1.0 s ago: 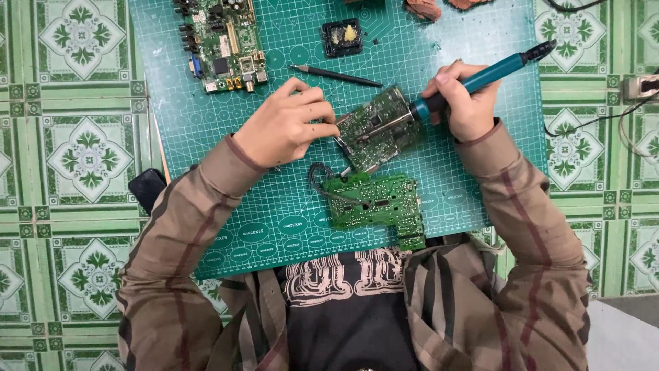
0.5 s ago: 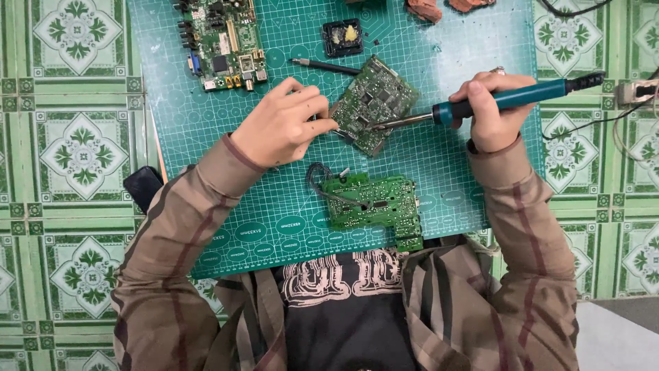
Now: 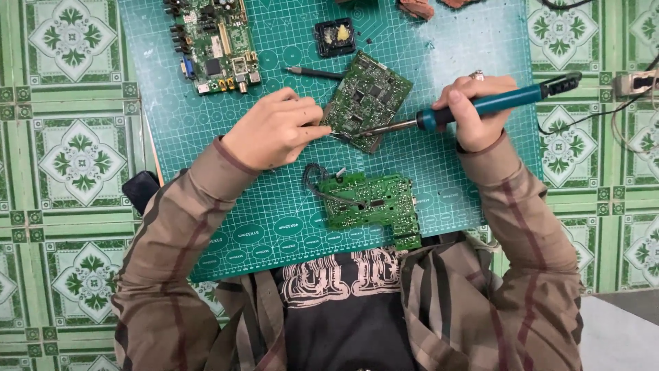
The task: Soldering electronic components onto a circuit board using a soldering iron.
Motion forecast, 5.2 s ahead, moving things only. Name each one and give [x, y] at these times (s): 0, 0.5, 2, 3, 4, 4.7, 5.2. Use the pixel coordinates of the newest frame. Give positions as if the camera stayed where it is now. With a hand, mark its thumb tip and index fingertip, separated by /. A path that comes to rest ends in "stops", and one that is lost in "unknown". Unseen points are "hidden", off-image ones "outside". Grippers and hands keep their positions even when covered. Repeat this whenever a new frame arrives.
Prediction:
teal soldering iron: [468, 109] [476, 111] [470, 108] [476, 104] [477, 91] stops
right hand: [457, 87]/[448, 111] [459, 91]/[452, 113] [457, 87]/[446, 109] [465, 81]/[453, 103] [469, 68]/[459, 89] stops

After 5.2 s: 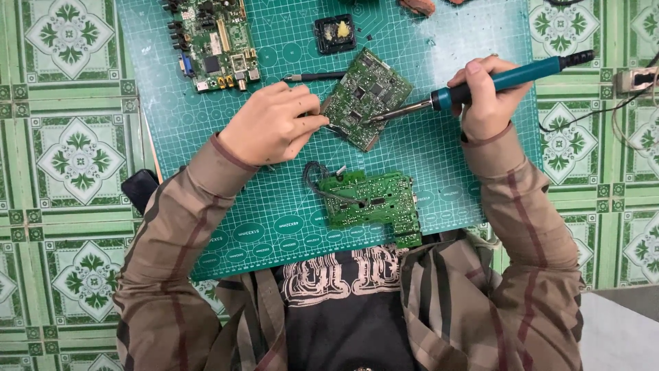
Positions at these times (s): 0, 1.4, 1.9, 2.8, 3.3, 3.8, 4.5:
teal soldering iron: [479, 88] [477, 89] [477, 88] [477, 88] [477, 88] [477, 88] [512, 35]
metal tweezers: [334, 128] [334, 128] [334, 128] [333, 128] [333, 128] [333, 128] [314, 141]
left hand: [313, 123]/[322, 121] [313, 124]/[322, 122] [313, 124]/[322, 122] [313, 123]/[322, 121] [314, 123]/[323, 121] [314, 122]/[322, 122] [315, 144]/[321, 137]
right hand: [473, 65]/[464, 86] [470, 66]/[462, 86] [472, 65]/[462, 86] [470, 66]/[460, 87] [471, 66]/[462, 86] [471, 66]/[462, 85] [551, 25]/[512, 25]

